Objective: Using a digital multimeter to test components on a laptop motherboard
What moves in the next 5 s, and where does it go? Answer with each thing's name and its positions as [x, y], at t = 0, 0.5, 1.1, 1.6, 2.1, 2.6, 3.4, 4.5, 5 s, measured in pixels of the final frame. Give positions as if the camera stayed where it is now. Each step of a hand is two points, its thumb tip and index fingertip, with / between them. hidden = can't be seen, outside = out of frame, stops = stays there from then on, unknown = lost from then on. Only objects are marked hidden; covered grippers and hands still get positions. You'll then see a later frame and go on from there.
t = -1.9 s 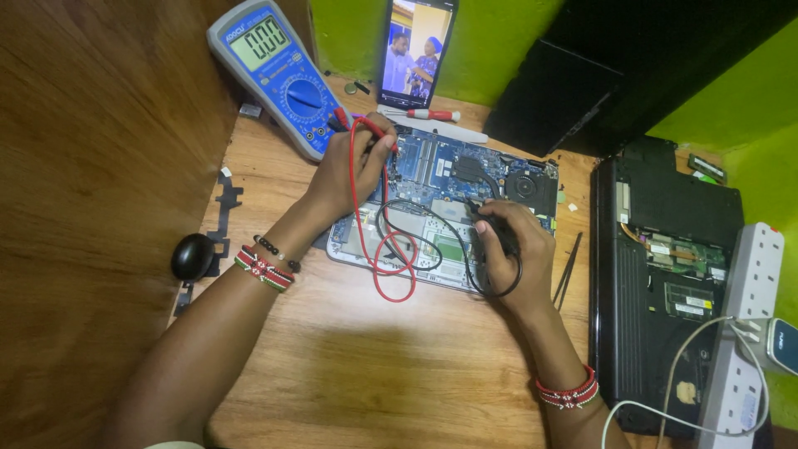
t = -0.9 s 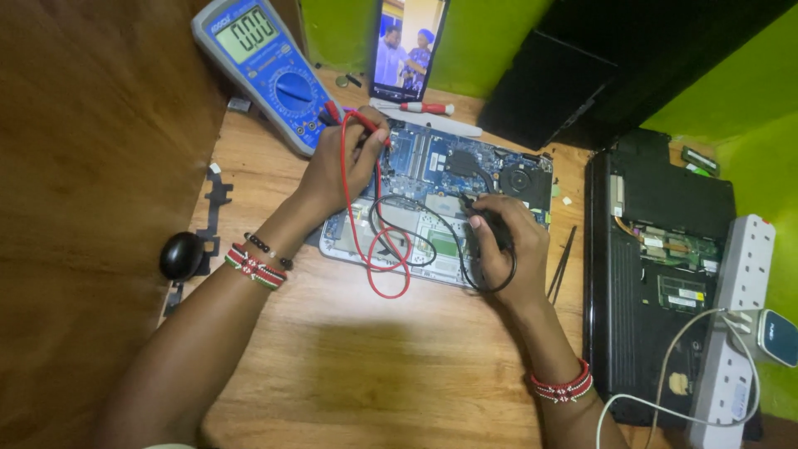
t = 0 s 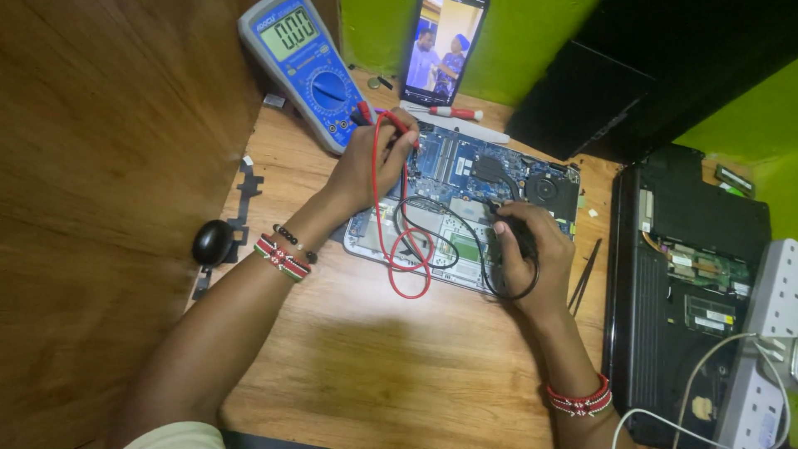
black multimeter probe: [511, 223] [510, 221] [513, 223] [513, 222] [514, 222] [516, 224] [515, 224] [493, 230] [494, 224]
right hand: [500, 220]/[498, 213] [499, 220]/[498, 213] [499, 221]/[499, 213] [501, 219]/[499, 213] [501, 221]/[499, 212] [502, 219]/[500, 213] [499, 218]/[497, 211] [491, 226]/[478, 211] [490, 238]/[488, 211]

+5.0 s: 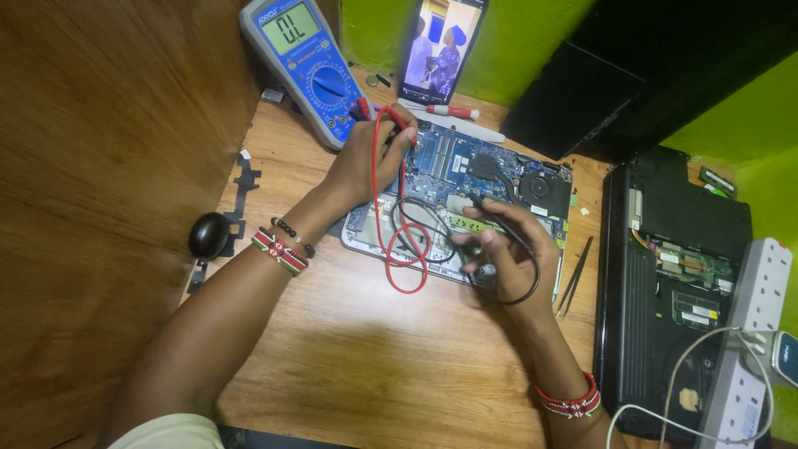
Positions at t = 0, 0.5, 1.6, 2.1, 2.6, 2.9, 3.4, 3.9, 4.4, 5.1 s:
black multimeter probe: [489, 220] [490, 238] [473, 236] stops
left hand: [414, 133]/[418, 134] [415, 132]/[418, 134] [414, 133]/[418, 136] [414, 133]/[418, 137] [415, 135]/[418, 137] [413, 135]/[416, 139] [414, 135]/[417, 137] [414, 131]/[402, 149] [414, 131]/[401, 149] [415, 129]/[411, 140]
right hand: [486, 233]/[483, 207] [472, 235]/[471, 229] [469, 233]/[455, 217] stops

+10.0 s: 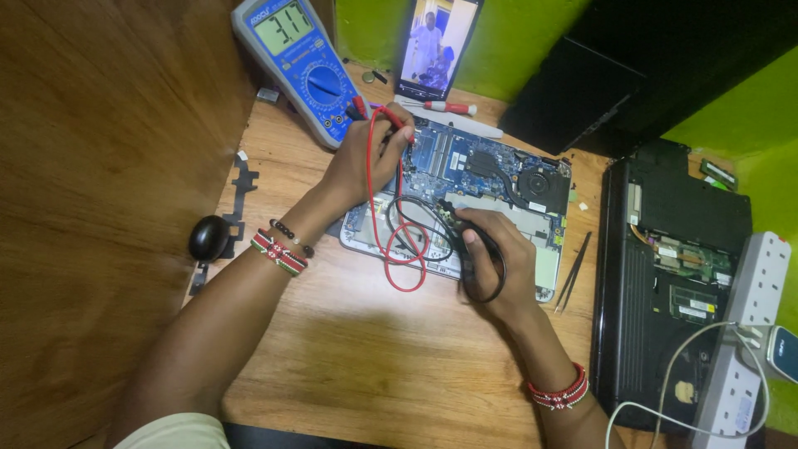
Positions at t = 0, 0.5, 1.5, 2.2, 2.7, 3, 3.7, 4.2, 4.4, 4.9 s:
left hand: [413, 133]/[416, 133] [411, 129]/[416, 133] [410, 126]/[402, 142] [410, 128]/[396, 146] [408, 128]/[401, 148] stops

